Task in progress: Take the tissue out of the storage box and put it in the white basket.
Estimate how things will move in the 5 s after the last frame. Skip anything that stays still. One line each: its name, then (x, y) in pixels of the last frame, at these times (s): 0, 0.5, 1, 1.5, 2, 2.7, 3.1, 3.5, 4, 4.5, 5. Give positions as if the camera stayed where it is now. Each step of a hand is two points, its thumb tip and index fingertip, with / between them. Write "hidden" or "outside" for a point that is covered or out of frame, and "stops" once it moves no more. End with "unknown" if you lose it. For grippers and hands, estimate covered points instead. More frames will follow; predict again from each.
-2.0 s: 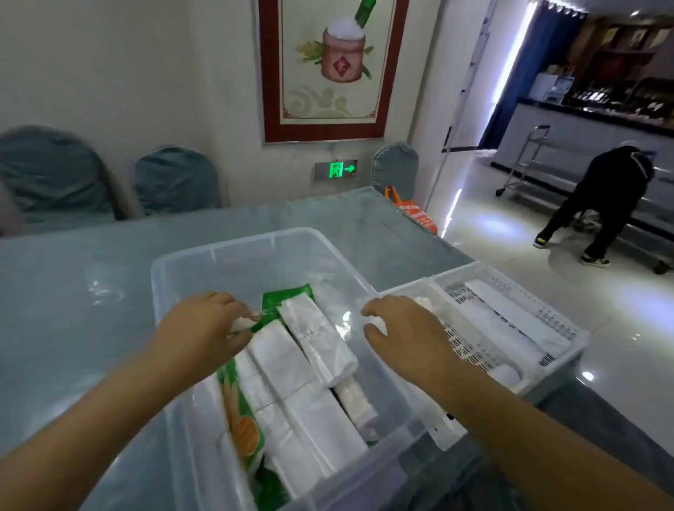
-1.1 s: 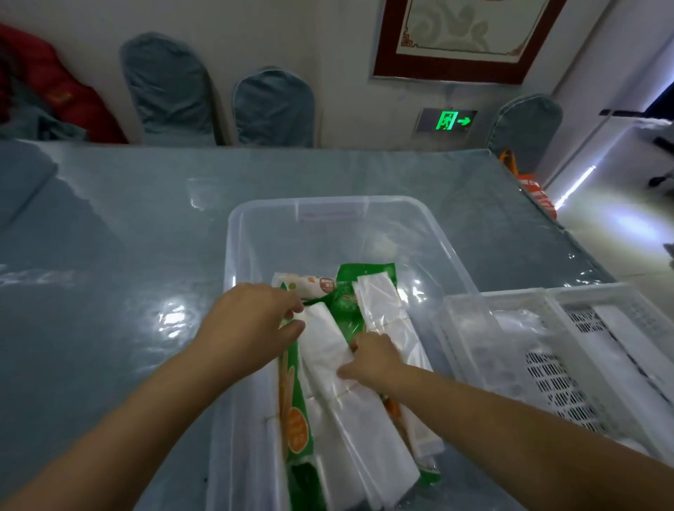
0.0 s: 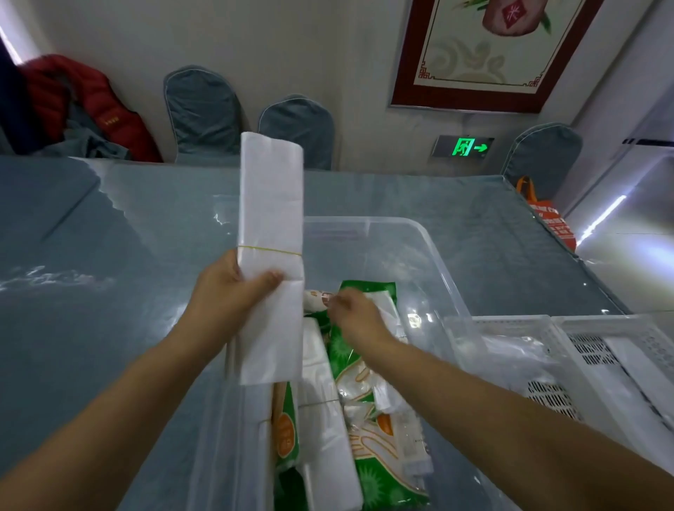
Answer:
large banded white tissue bundle: (271, 258) (261, 260) (270, 271) (454, 278) outside outside outside outside hidden hidden hidden
large banded white tissue bundle: (324, 416) (315, 417) (342, 324) (516, 297) outside outside outside outside outside outside outside
long loose stack of white sheets: (645, 379) (645, 379) (645, 379) (645, 379) (645, 379) (645, 379) (645, 379) (671, 419) (641, 399) (635, 404) (646, 407)
left hand: (280, 270)/(272, 261) (268, 270)/(264, 264) (279, 279)/(277, 263) (444, 252)/(470, 266) outside outside outside outside/(672, 395) (664, 366)/(650, 353) (651, 370)/(638, 359) (667, 373)/(656, 362)
right hand: (332, 301)/(328, 304) (295, 398)/(321, 371) (353, 309)/(354, 303) (502, 236)/(490, 229) outside outside outside outside outside outside outside

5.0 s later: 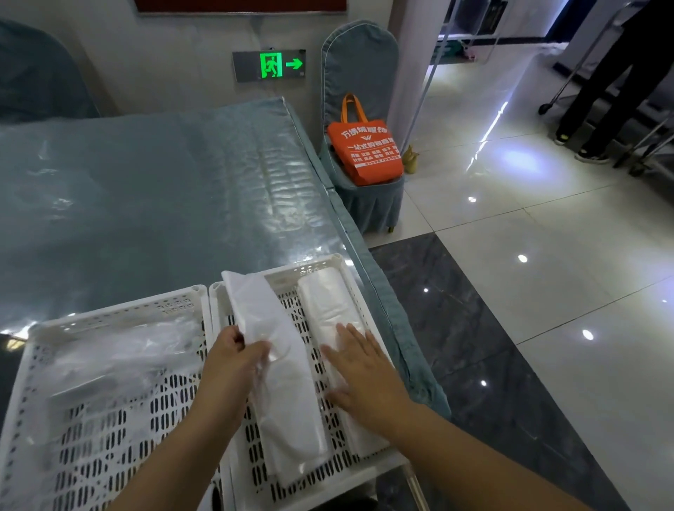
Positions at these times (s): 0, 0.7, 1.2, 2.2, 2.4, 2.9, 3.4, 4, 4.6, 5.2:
long loose stack of white sheets: (279, 377) (355, 357) (358, 358) (298, 376) stops
left hand: (266, 342)/(260, 329) (354, 341)/(324, 298) (378, 353)/(365, 314) outside outside outside outside outside outside outside
right hand: (324, 382)/(321, 339) (386, 377)/(379, 359) (391, 350)/(383, 344) outside outside outside outside outside outside outside

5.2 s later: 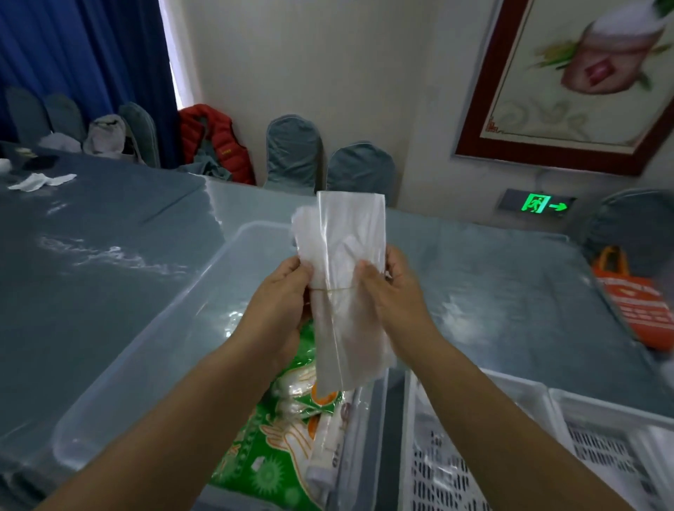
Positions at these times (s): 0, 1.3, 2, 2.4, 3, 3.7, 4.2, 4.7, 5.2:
small banded white tissue bundle: (353, 290) outside outside outside outside outside outside hidden hidden
short stack of translucent bags: hidden outside outside (597, 457) (594, 473) outside outside outside outside
left hand: (310, 262)/(330, 260) outside/(631, 498) outside (585, 431)/(570, 416) (600, 461)/(575, 438) (651, 460)/(650, 456) (641, 498)/(604, 462) outside/(639, 480) outside
right hand: (359, 259)/(360, 252) outside outside outside outside outside outside outside outside

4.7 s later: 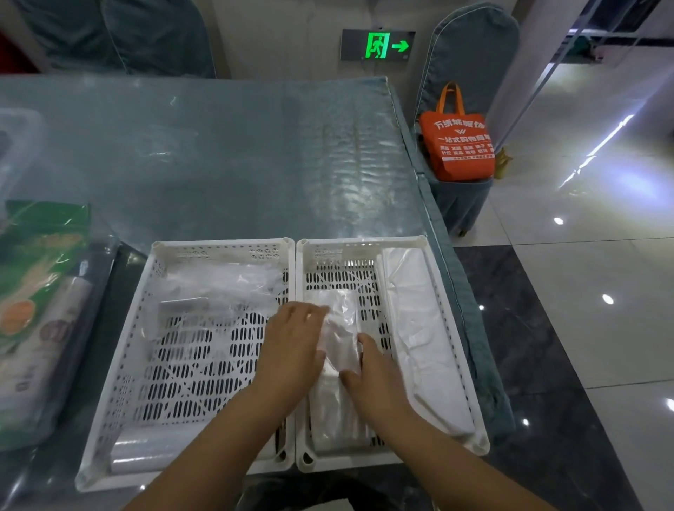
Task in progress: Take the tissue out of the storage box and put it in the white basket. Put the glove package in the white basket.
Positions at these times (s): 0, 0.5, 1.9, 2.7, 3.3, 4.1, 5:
short stack of translucent bags: (335, 367) (335, 368) hidden hidden hidden hidden (289, 343)
green glove package: (32, 274) (32, 274) (32, 274) (32, 274) (26, 281) outside outside
left hand: (321, 344)/(328, 299) (334, 378)/(344, 326) outside outside outside outside outside
right hand: (338, 369)/(344, 337) (347, 376)/(352, 331) outside outside outside outside outside

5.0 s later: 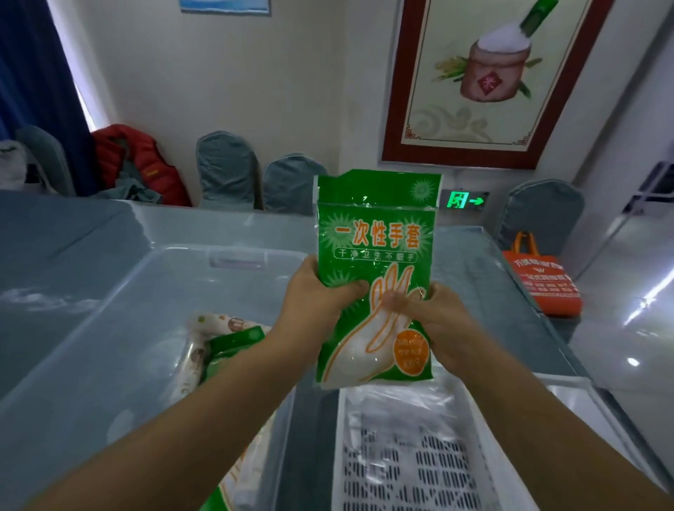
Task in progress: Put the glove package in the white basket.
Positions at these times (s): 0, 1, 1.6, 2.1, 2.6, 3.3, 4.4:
green glove package: (376, 279) (502, 326) (472, 315) (410, 382) (403, 395) (401, 399) (398, 404)
green glove package: (319, 279) hidden hidden hidden (354, 360) (386, 355) hidden
loose clear plastic gloves: (400, 409) (419, 398) (437, 506) (418, 502) stops
left hand: (366, 288)/(347, 264) (408, 409)/(406, 375) (412, 503)/(417, 487) (422, 454)/(408, 420) (398, 430)/(399, 372) (397, 434)/(406, 379) (120, 376)/(135, 354)
right hand: (382, 302)/(384, 288) (505, 343)/(515, 337) (477, 339)/(485, 328) (422, 387)/(420, 369) (406, 375)/(405, 359) (423, 350)/(418, 355) (208, 323)/(213, 329)

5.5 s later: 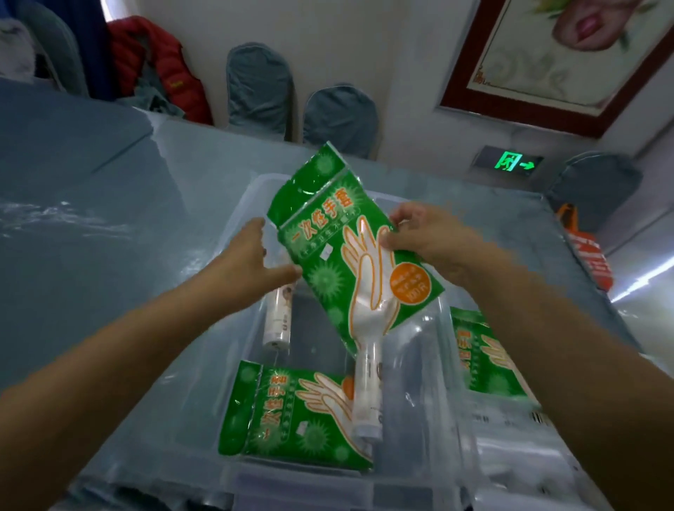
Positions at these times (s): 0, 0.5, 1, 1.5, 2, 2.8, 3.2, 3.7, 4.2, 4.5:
green glove package: (353, 251) (516, 229) (544, 350) (508, 358) (501, 363) (498, 367) (509, 393) stops
loose clear plastic gloves: (516, 448) (516, 448) (516, 448) (532, 452) (538, 413) (533, 408) (525, 362) (503, 355) (516, 355) (536, 357)
left hand: (301, 273)/(267, 219) (504, 234)/(500, 230) (563, 339)/(532, 314) (514, 463)/(507, 397) (511, 402)/(510, 396) (498, 397)/(500, 393) (509, 341)/(512, 333) (503, 366)/(492, 322) (513, 367)/(501, 324) (537, 372)/(527, 324)
right hand: (377, 243)/(382, 232) (555, 262)/(547, 249) (555, 334)/(564, 330) (542, 348)/(541, 341) (535, 364)/(531, 356) (544, 349)/(541, 342) (536, 372)/(532, 327) (520, 368)/(519, 337) (535, 370)/(535, 342) (556, 355)/(546, 338)

